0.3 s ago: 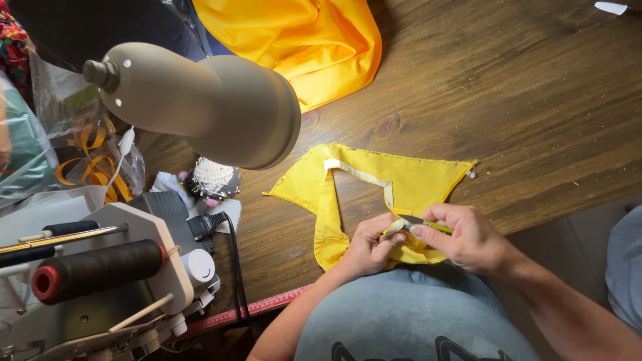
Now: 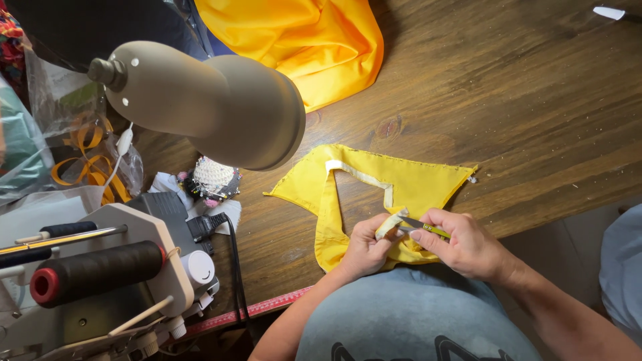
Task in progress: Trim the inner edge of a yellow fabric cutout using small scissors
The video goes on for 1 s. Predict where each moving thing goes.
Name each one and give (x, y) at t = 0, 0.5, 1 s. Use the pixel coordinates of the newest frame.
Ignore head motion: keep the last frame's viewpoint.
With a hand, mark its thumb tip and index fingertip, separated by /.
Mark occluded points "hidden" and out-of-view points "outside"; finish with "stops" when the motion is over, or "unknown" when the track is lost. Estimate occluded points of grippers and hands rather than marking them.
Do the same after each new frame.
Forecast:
left hand: (402, 231)/(396, 240) (404, 228)/(402, 233) (409, 241)/(405, 239)

